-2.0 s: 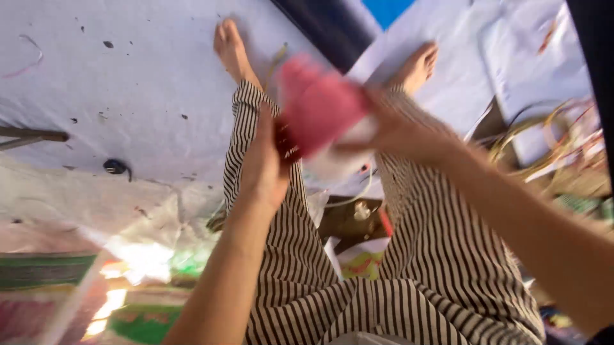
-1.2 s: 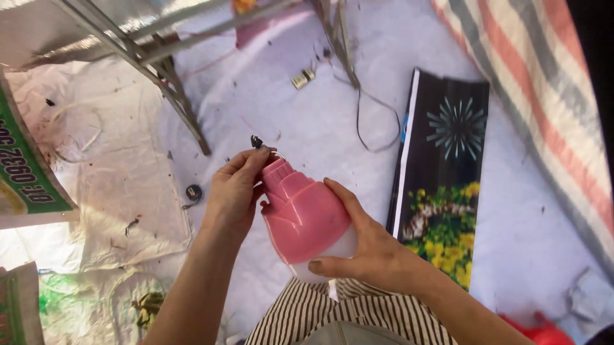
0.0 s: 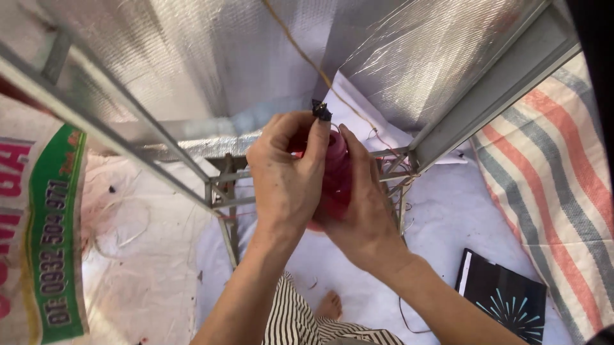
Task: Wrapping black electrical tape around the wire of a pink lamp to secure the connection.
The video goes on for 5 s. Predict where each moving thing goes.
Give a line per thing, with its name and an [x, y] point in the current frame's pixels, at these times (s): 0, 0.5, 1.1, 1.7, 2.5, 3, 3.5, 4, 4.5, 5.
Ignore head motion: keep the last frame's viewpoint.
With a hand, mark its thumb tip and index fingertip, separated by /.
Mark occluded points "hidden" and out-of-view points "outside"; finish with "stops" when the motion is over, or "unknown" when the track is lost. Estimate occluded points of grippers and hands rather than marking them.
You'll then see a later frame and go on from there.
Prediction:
pink and white lamp: [335, 182] [300, 161] [293, 162] [291, 163] [296, 169] [290, 166] [298, 156] [294, 150] [288, 141] [289, 144]
yellow electrical wire: [312, 65] [312, 65] [270, 26] [256, 25] [275, 18] [284, 11] [308, 18] [285, 38] [268, 34] [277, 43]
left hand: [322, 128]/[323, 124] [288, 84]/[287, 69] [288, 60]/[292, 55] [291, 71]/[290, 63] [307, 50]/[309, 57] [323, 45]/[319, 62] [332, 71]/[328, 54] [308, 85]/[306, 71] [300, 77]/[297, 75] [306, 81]/[302, 81]
right hand: [308, 217]/[344, 129] [288, 173]/[324, 95] [284, 154]/[319, 94] [283, 149]/[317, 98] [288, 149]/[328, 104] [286, 145]/[317, 101] [286, 145]/[331, 91] [280, 159]/[330, 99] [277, 163]/[328, 101] [309, 95]/[312, 84]

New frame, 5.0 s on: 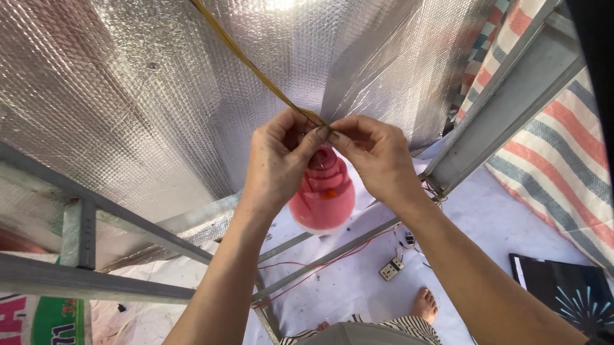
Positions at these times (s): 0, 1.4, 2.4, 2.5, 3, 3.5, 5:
pink and white lamp: [322, 194] [325, 183] [333, 206] [331, 215] [324, 232] [329, 233] [332, 220]
yellow electrical wire: [291, 103] [305, 96] [308, 104] stops
left hand: [325, 130]/[320, 131] [311, 129]/[320, 116] [330, 150]/[329, 127] [329, 151]/[328, 131] [322, 153]/[323, 148] [326, 164]/[330, 165] [208, 309]/[214, 308]
right hand: [327, 140]/[326, 129] [341, 131]/[335, 126] [339, 164]/[337, 163] [340, 166]/[335, 167] [335, 177]/[329, 179] [327, 192]/[320, 189] [344, 186]/[339, 186]

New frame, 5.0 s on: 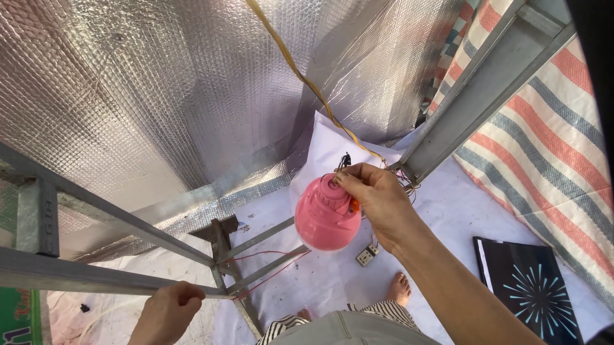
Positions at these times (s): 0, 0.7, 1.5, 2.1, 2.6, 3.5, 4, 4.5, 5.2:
pink and white lamp: [327, 213] [326, 225] [333, 194] [320, 196] [323, 199] [320, 189] [310, 186] [317, 196] [318, 202]
yellow electrical wire: [312, 88] [312, 88] [312, 88] [312, 88] [312, 88] [331, 103] [322, 108] [307, 114] [313, 124]
thin white tie wire: hidden hidden hidden hidden [382, 160] [340, 107] [341, 115] [330, 112] [333, 119]
left hand: [193, 304]/[200, 302] [325, 184]/[322, 174] [324, 173]/[325, 174] [311, 179]/[308, 180] [312, 179]/[311, 182] [302, 136]/[304, 140] [300, 127]/[305, 129] [309, 138]/[309, 132] [316, 140]/[317, 141]
right hand: [341, 179]/[335, 178] [331, 195]/[324, 189] [392, 182]/[389, 169] [380, 172]/[384, 162] [377, 168]/[381, 166] [335, 126]/[329, 121] [335, 127]/[324, 113] [330, 123]/[320, 115] [344, 123]/[336, 106]

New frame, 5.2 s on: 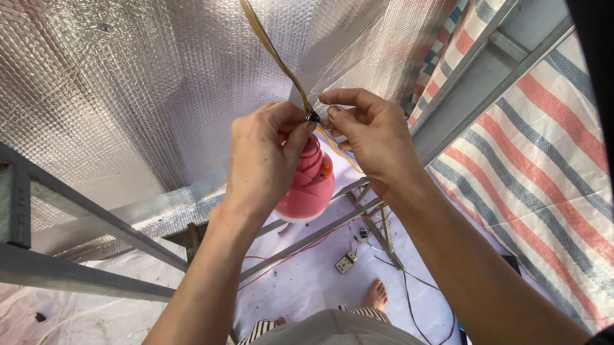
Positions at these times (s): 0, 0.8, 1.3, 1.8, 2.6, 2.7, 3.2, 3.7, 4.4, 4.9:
pink and white lamp: [307, 184] [319, 190] [323, 184] [311, 212] [309, 194] [310, 196] [306, 189] [309, 189] [308, 188] [301, 180]
yellow electrical wire: [305, 101] [307, 100] [305, 103] [307, 102] [310, 102] [310, 102] [305, 101] [307, 101] [301, 96] [287, 84]
thin white tie wire: [322, 108] [330, 114] [326, 120] [321, 127] [323, 127] [322, 125] hidden hidden hidden hidden
left hand: [307, 125]/[308, 126] [313, 132]/[318, 135] [310, 138]/[312, 140] [305, 135]/[305, 137] [317, 141]/[317, 140] [316, 143]/[314, 138] [314, 143]/[315, 135] [310, 147]/[311, 140] [303, 136]/[309, 138] [295, 119]/[303, 121]
right hand: [332, 113]/[325, 97] [340, 115]/[321, 105] [337, 111]/[319, 106] [333, 112]/[317, 108] [338, 110]/[321, 104] [334, 107]/[320, 100] [325, 111]/[315, 98] [331, 109]/[318, 102] [307, 123]/[307, 97] [287, 105]/[291, 87]

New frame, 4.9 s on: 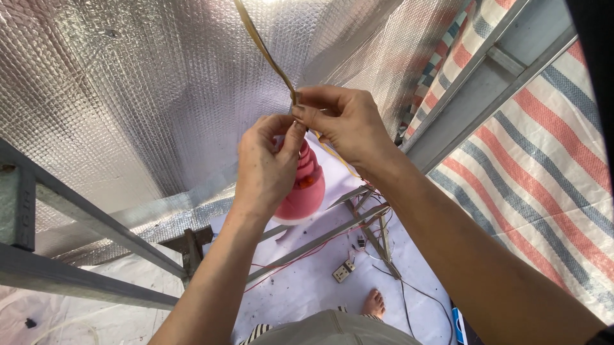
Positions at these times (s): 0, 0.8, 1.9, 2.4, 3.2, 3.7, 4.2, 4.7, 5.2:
pink and white lamp: [302, 187] [288, 170] [296, 176] [296, 179] [295, 175] [294, 178] [289, 177] [291, 175] [302, 179]
yellow electrical wire: [293, 94] [287, 98] [293, 98] [295, 98] [291, 96] [292, 93] [283, 86] [290, 90] [285, 96]
left hand: [299, 127]/[307, 129] [286, 129]/[291, 112] [298, 120]/[300, 111] [300, 119]/[307, 115] [297, 116]/[301, 112] [302, 117]/[302, 116] [299, 108]/[292, 103] [297, 103]/[289, 102] [293, 110]/[289, 113]
right hand: [292, 113]/[297, 96] [286, 114]/[286, 100] [293, 116]/[299, 100] [290, 115]/[298, 103] [295, 113]/[294, 98] [290, 110]/[290, 98] [294, 114]/[291, 114] [294, 113]/[293, 113] [294, 120]/[294, 119]

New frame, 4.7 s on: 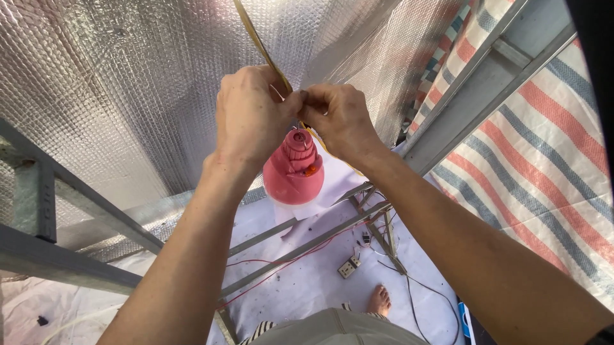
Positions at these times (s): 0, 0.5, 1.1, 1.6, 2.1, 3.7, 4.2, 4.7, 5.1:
pink and white lamp: [294, 172] [304, 176] [300, 180] [294, 186] [317, 185] hidden hidden [271, 141] [300, 184]
yellow electrical wire: [287, 88] [283, 94] [283, 99] [283, 102] [287, 108] hidden hidden [285, 109] [290, 135]
left hand: [295, 100]/[287, 100] [291, 107]/[288, 111] [296, 109]/[291, 110] [296, 113]/[289, 115] [303, 123]/[279, 114] outside outside outside/[384, 344] [382, 320]/[363, 311]
right hand: [293, 111]/[292, 110] [293, 118]/[293, 117] [297, 126]/[293, 119] [299, 131]/[294, 134] [306, 131]/[296, 129] unknown

